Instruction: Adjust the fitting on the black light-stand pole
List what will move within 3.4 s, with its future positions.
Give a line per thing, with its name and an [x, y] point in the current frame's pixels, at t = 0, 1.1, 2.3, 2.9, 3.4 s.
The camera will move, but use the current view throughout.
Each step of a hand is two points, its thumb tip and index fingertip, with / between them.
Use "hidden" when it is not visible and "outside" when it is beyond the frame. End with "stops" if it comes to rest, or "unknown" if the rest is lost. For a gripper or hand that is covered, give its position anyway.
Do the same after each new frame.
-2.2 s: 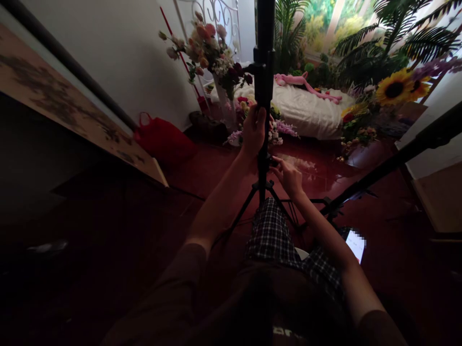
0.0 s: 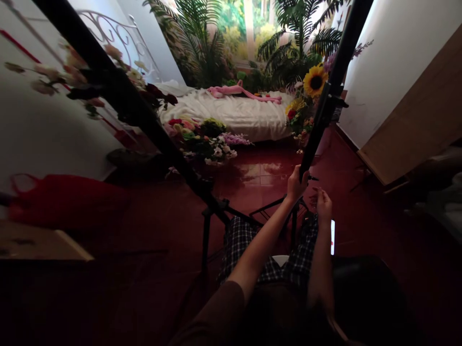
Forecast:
black light stand: [318, 133] [317, 134] [312, 143] [316, 133] [317, 132]
right hand: [319, 186]/[312, 188] [315, 180]/[313, 178] [307, 107]/[315, 94] [292, 152]/[295, 148] [302, 171]/[307, 160]

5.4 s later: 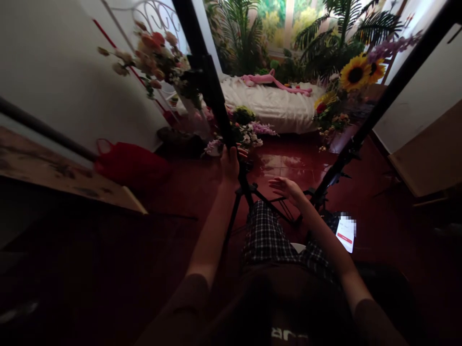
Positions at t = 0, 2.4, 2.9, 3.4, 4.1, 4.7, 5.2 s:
right hand: [279, 177]/[274, 179] [220, 150]/[223, 129] [250, 172]/[246, 161] [249, 159]/[249, 156] [304, 177]/[302, 177] [353, 174]/[339, 179] [345, 169]/[338, 179]

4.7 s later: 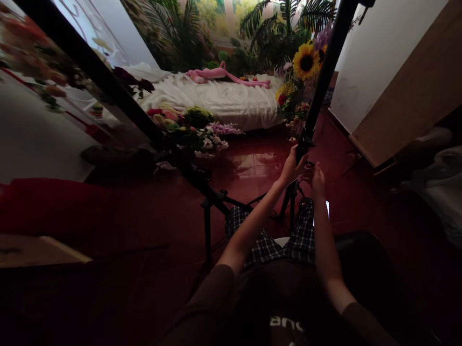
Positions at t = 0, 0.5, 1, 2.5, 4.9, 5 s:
black light stand: [313, 115] [312, 114] [312, 114] [313, 111] [311, 125] [311, 125]
right hand: [316, 160]/[305, 168] [308, 157]/[305, 168] [306, 166]/[306, 165] unknown

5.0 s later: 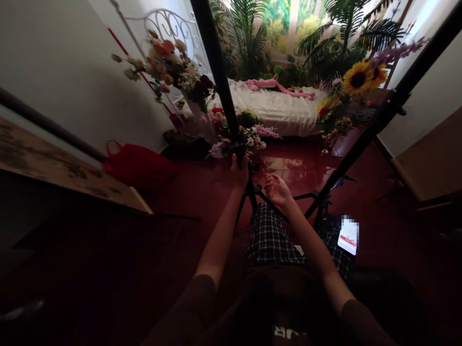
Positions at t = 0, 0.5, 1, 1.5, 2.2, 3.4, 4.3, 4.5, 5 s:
black light stand: [230, 113] [229, 113] [228, 112] [226, 111] [220, 102] [221, 112] [254, 124] stops
left hand: [243, 155]/[244, 154] [245, 157]/[245, 157] [244, 157]/[245, 157] [245, 156]/[245, 156] [233, 112]/[236, 116] [240, 127]/[238, 124] [342, 167]/[339, 161] [341, 169]/[339, 169] [343, 168]/[339, 169]
right hand: [271, 176]/[271, 177] [255, 166]/[254, 165] [253, 172]/[253, 171] [260, 183]/[253, 170] [256, 178]/[254, 164] [255, 162]/[252, 179] [356, 187]/[348, 188] [358, 187]/[349, 189] [351, 176]/[347, 179]

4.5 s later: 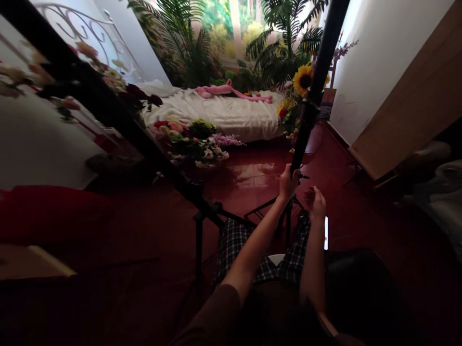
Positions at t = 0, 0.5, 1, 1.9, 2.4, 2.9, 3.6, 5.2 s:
black light stand: [304, 133] [303, 137] [303, 136] [302, 142] [306, 130] [306, 129] [305, 130] [301, 137]
left hand: [297, 169]/[296, 169] [298, 168]/[296, 169] [298, 168]/[296, 169] [300, 170]/[296, 165] [300, 170]/[295, 163] [298, 170]/[295, 162] [299, 169]/[295, 164] [153, 191]/[167, 188]
right hand: [314, 184]/[308, 187] [306, 174]/[304, 178] [307, 176]/[310, 181] [293, 93]/[298, 108] unknown

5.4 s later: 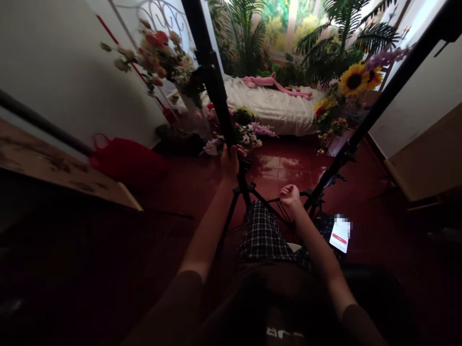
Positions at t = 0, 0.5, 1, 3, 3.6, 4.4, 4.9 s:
left hand: [231, 144]/[238, 148] [232, 144]/[238, 149] [233, 143]/[238, 149] [242, 149]/[240, 148] [240, 149]/[238, 151] [241, 149]/[238, 150] [238, 158]/[231, 153]
right hand: [286, 184]/[292, 189] [247, 162]/[257, 167] [246, 161]/[255, 165] [229, 147]/[227, 128] [245, 162]/[248, 153] [247, 159]/[250, 167] [277, 175]/[274, 182]

